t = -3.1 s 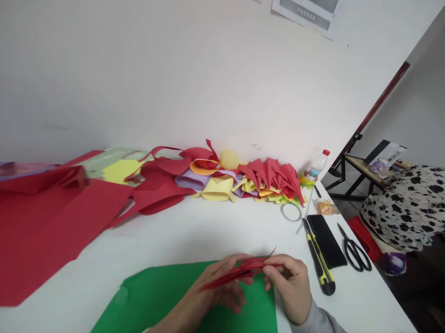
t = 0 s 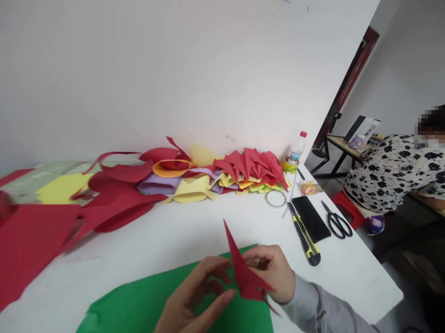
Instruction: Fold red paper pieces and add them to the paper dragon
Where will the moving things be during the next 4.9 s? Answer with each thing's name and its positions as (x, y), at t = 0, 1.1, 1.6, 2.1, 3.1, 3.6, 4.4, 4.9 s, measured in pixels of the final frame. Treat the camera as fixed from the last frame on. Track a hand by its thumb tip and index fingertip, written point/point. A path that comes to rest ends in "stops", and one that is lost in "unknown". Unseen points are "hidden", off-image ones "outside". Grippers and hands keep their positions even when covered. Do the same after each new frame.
red folded paper figure: (246, 277) (233, 277) (227, 285) (219, 275) (212, 266) (213, 267) (214, 271) (214, 272)
right hand: (235, 275)/(232, 269) (242, 276)/(241, 284) (244, 283)/(235, 290) (253, 282)/(241, 289) (245, 285)/(243, 270) (248, 278)/(244, 269) (239, 284)/(241, 280) (241, 275)/(243, 279)

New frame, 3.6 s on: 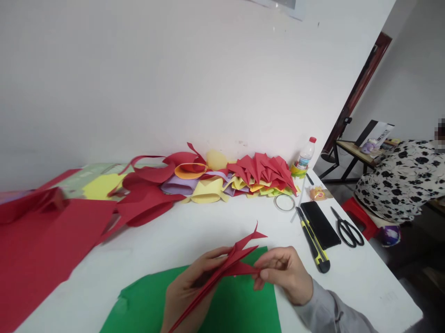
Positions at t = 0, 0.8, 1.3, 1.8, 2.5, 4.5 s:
left hand: (229, 273)/(228, 262) (223, 273)/(228, 264) (223, 275)/(228, 266) (228, 273)/(231, 269) (222, 275)/(228, 266) (244, 268)/(231, 244)
right hand: (259, 278)/(256, 269) (251, 283)/(252, 279) (253, 274)/(254, 279) (256, 269)/(257, 274) (257, 273)/(256, 274) (246, 267)/(259, 255)

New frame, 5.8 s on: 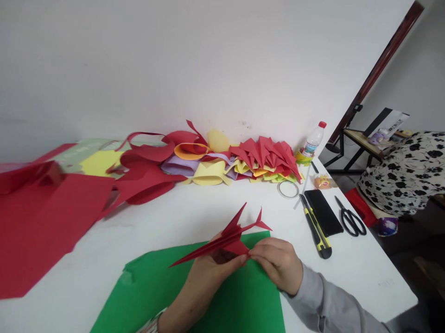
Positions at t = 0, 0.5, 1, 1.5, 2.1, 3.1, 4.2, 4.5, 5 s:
red folded paper figure: (229, 241) (231, 244) (230, 247) (230, 243) (230, 244) (234, 245) (236, 253) (248, 265) (255, 274)
left hand: (249, 252)/(242, 254) (250, 257)/(245, 251) (249, 258)/(243, 235) (252, 258)/(243, 250) (249, 254)/(242, 243) (243, 257)/(240, 228) (231, 261)/(240, 237) (226, 272)/(247, 257) (229, 300)/(260, 288)
right hand: (255, 256)/(243, 257) (255, 256)/(250, 261) (254, 255)/(253, 261) (248, 258)/(249, 259) (253, 255)/(252, 263) (252, 252)/(255, 263) (253, 246)/(262, 248) (253, 262)/(253, 261) (250, 282)/(250, 274)

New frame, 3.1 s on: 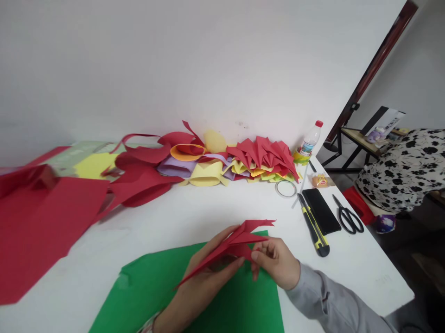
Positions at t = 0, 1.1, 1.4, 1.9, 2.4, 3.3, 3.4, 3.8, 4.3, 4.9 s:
red folded paper figure: (232, 245) (234, 253) (246, 265) (252, 273) (253, 267) (252, 252) (252, 253) (248, 258) (250, 283) (240, 257)
left hand: (241, 257)/(237, 228) (228, 262)/(237, 237) (223, 273)/(244, 257) (226, 300)/(257, 287) (223, 257)/(228, 238) (256, 268)/(255, 245) (257, 269)/(254, 244) (248, 264)/(251, 253) (246, 264)/(255, 272) (243, 246)/(249, 247)
right hand: (249, 252)/(253, 263) (251, 246)/(260, 248) (251, 262)/(251, 261) (247, 282)/(247, 274) (255, 265)/(250, 257) (254, 254)/(257, 262) (256, 253)/(258, 264) (280, 245)/(280, 250) (261, 256)/(260, 259) (258, 252)/(266, 248)

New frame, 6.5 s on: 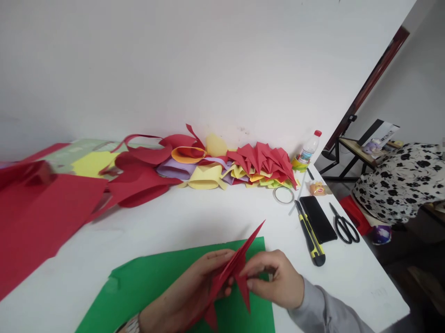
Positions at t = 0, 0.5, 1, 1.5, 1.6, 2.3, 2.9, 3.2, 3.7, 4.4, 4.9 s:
red folded paper figure: (232, 268) (226, 271) (221, 268) (227, 260) (227, 260) (228, 259) (228, 257) (229, 257) (229, 257) (228, 258) (228, 262)
left hand: (240, 254)/(238, 266) (238, 253)/(230, 265) (233, 249)/(230, 257) (232, 246)/(236, 245) (232, 246)/(237, 244) (231, 246)/(235, 243) (233, 246)/(234, 242) (231, 247)/(233, 244) (234, 248)/(234, 244) (234, 248)/(232, 242) (234, 249)/(237, 248)
right hand: (243, 289)/(237, 281) (239, 294)/(234, 292) (238, 292)/(232, 295) (249, 260)/(251, 258) (251, 260)/(252, 258) (250, 261)/(256, 258) (253, 255)/(255, 256) (251, 256)/(257, 256) (253, 257)/(261, 247) (252, 264)/(261, 250) (250, 278)/(251, 274)

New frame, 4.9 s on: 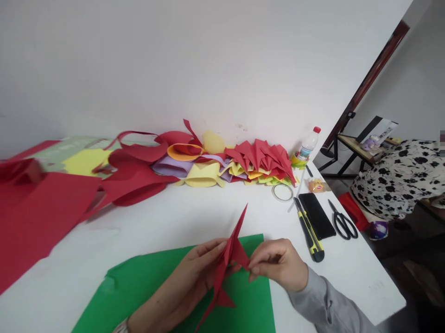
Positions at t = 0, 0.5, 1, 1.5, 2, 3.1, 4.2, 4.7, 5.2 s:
right hand: (249, 275)/(251, 271) (248, 281)/(251, 274) (249, 265)/(256, 258) (249, 272)/(255, 262) (250, 270)/(254, 253) (247, 279)/(250, 271) (254, 251)/(250, 268) (248, 261)/(250, 266) (252, 253)/(255, 262)

